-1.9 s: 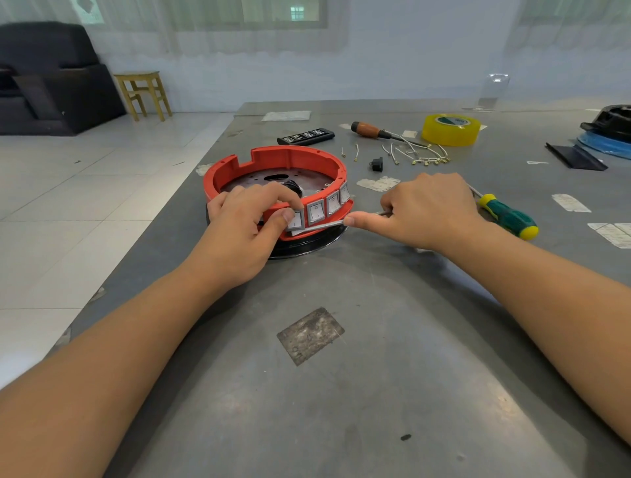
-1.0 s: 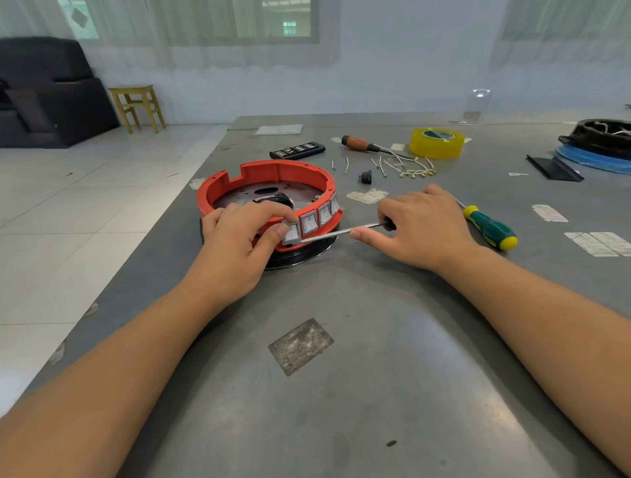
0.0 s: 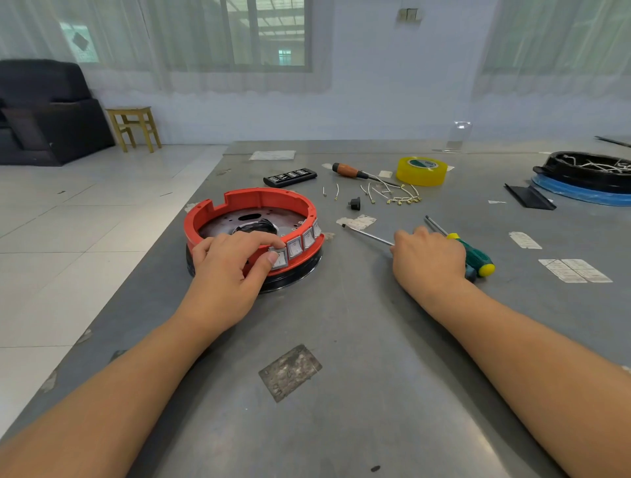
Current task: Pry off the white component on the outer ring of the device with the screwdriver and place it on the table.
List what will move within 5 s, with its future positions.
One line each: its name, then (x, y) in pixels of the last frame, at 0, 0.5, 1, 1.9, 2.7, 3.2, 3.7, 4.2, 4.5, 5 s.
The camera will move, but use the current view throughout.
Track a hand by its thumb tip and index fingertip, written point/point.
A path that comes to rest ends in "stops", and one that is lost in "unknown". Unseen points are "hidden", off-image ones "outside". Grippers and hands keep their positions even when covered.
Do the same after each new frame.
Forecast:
white square switch: (278, 257) (279, 257) (280, 259) (310, 237) (331, 199) (334, 203) stops
white square switch: (294, 247) (294, 247) (294, 247) (292, 246) (288, 245) (289, 245) (288, 247) (279, 257) (266, 256) (264, 256)
left hand: (270, 251)/(283, 243) (276, 250)/(270, 231) (280, 255)/(268, 231) (288, 257)/(284, 234) (273, 251)/(273, 236) (274, 251)/(273, 237) (274, 247)/(275, 234) (270, 252)/(269, 246) (258, 250)/(269, 240) (256, 251)/(269, 237)
right hand: (401, 246)/(405, 247) (316, 267)/(320, 234) (281, 264)/(280, 247) (313, 246)/(314, 235) (330, 198)/(334, 192) (343, 200)/(337, 199) (326, 215)/(313, 194) (309, 249)/(303, 228) (304, 256)/(302, 218) (398, 252)/(403, 241)

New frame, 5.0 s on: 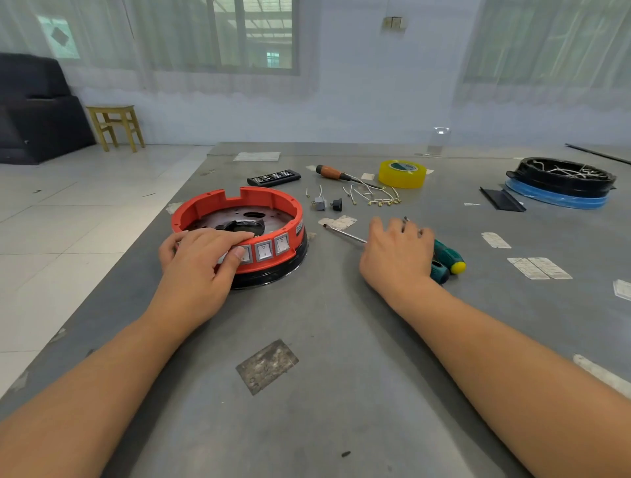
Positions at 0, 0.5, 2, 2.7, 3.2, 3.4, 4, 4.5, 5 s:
red and black round device: (240, 235) (240, 234) (222, 232) (219, 234) (236, 239) (239, 240) (244, 239) (229, 236) (229, 237)
teal and black screwdriver: (380, 247) (360, 222) (350, 244) (347, 249) (348, 233) (346, 232) (355, 238) (356, 248) (350, 252)
white square switch: (244, 254) (244, 255) (244, 249) (244, 248) (252, 257) (255, 259) (255, 260) (250, 254) (250, 254)
left hand: (236, 249)/(249, 236) (232, 240)/(236, 213) (232, 240)/(238, 228) (231, 235)/(245, 226) (239, 242)/(256, 233) (242, 244)/(259, 233) (248, 254)/(259, 251) (240, 249)/(252, 240) (244, 247)/(255, 240)
right hand: (376, 251)/(381, 240) (362, 224)/(361, 223) (333, 241)/(362, 249) (325, 250)/(360, 254) (319, 237)/(360, 239) (320, 238)/(357, 235) (327, 241)/(366, 244) (330, 249)/(368, 254) (323, 253)/(361, 257)

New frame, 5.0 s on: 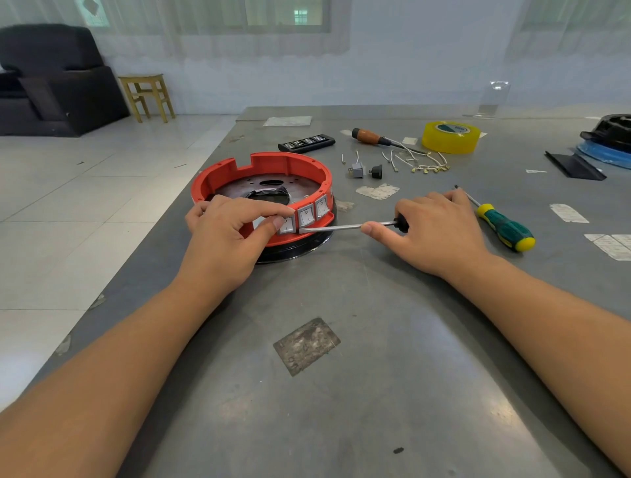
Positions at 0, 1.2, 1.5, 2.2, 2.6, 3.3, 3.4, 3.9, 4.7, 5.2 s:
teal and black screwdriver: (399, 224) (368, 199) (366, 207) (404, 218) (396, 214) (393, 215) (393, 213) (390, 204) (377, 219) (370, 203)
left hand: (279, 216)/(292, 208) (278, 212)/(294, 214) (277, 213)/(293, 212) (277, 210)/(294, 210) (275, 210)/(292, 209) (277, 209)/(291, 210) (277, 210)/(291, 211) (276, 210)/(291, 214) (279, 226)/(288, 214) (285, 236)/(286, 211)
right hand: (366, 224)/(407, 230) (346, 209)/(370, 198) (339, 217)/(371, 209) (370, 228)/(421, 228) (361, 225)/(412, 223) (356, 225)/(407, 224) (357, 223)/(404, 223) (354, 212)/(398, 206) (339, 221)/(395, 225) (334, 214)/(379, 199)

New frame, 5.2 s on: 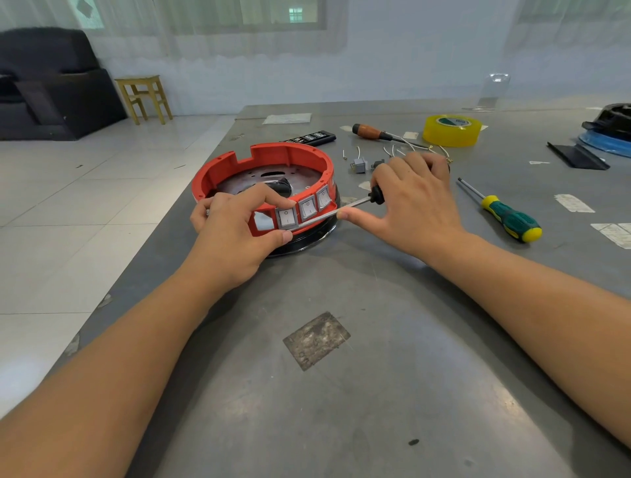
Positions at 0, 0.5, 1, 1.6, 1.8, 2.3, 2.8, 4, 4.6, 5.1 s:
teal and black screwdriver: (376, 196) (395, 207) (403, 209) (411, 201) (410, 200) (387, 191) (363, 181) (404, 198) (415, 210) (419, 217)
white square switch: (287, 217) (294, 219) (295, 219) (295, 219) (296, 219) (295, 220) (295, 222) (298, 221) (307, 222) (295, 226)
left hand: (291, 232)/(292, 206) (290, 227)/(295, 202) (292, 227)/(299, 208) (291, 225)/(297, 204) (298, 224)/(298, 203) (298, 225)/(297, 204) (299, 224)/(295, 205) (286, 212)/(295, 202) (287, 214)/(297, 195) (291, 214)/(293, 201)
right hand: (339, 209)/(384, 192) (361, 213)/(406, 213) (369, 218)/(419, 218) (377, 204)/(421, 211) (376, 202)/(417, 209) (354, 200)/(390, 199) (335, 198)/(365, 187) (395, 194)/(412, 213) (387, 205)/(411, 217) (391, 218)/(419, 222)

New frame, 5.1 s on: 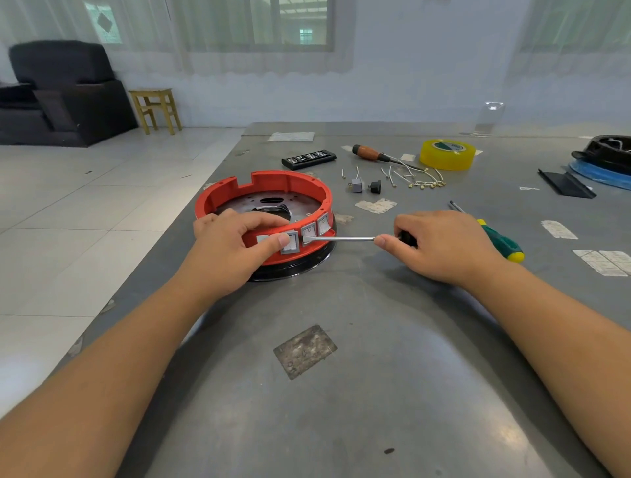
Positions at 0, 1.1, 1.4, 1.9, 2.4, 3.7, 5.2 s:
red and black round device: (265, 224) (268, 226) (268, 226) (267, 225) (268, 224) (264, 218) (252, 216)
teal and black screwdriver: (405, 239) (378, 218) (372, 206) (370, 211) (417, 220) (431, 236) (431, 236)
white square switch: (290, 242) (288, 247) (288, 247) (288, 247) (291, 246) (293, 244) (347, 233)
left hand: (287, 231)/(289, 220) (285, 234)/(298, 231) (286, 236)/(299, 232) (287, 234)/(298, 229) (286, 229)/(284, 217) (292, 235)/(276, 217) (291, 220)/(289, 221)
right hand: (380, 238)/(408, 242) (354, 225)/(379, 219) (349, 215)/(375, 207) (346, 218)/(369, 212) (397, 209)/(427, 228) (283, 258)/(293, 228) (346, 241)/(352, 234)

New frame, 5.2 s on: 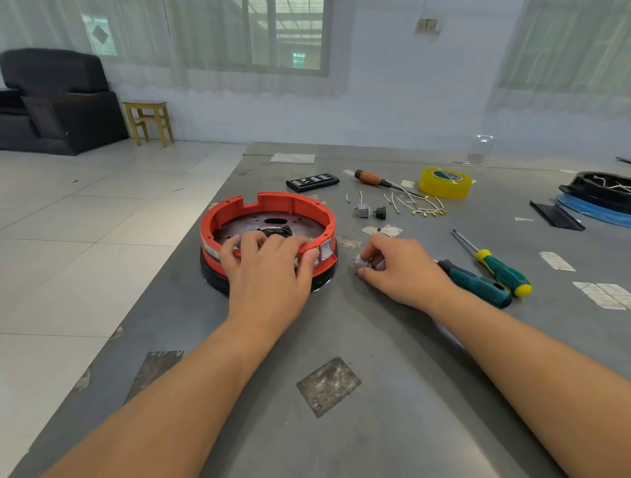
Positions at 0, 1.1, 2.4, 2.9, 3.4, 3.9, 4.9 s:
red and black round device: (269, 241) (264, 230) (291, 246) (295, 247) (296, 248) (295, 247) (276, 240)
teal and black screwdriver: (444, 266) (444, 266) (443, 264) (403, 250) (395, 258) (396, 261) (418, 265)
white square switch: (363, 261) (355, 206) (375, 211) stops
left hand: (310, 247)/(305, 247) (289, 246)/(292, 238) (292, 260)/(303, 248) (294, 249)/(296, 213) (293, 252)/(295, 248) (294, 245)/(294, 243) (296, 252)/(300, 238)
right hand: (359, 268)/(365, 261) (353, 215)/(350, 198) (423, 261)/(431, 261) (396, 250)/(387, 241) (386, 260)/(371, 248) (378, 259)/(389, 265) (392, 262)/(419, 272)

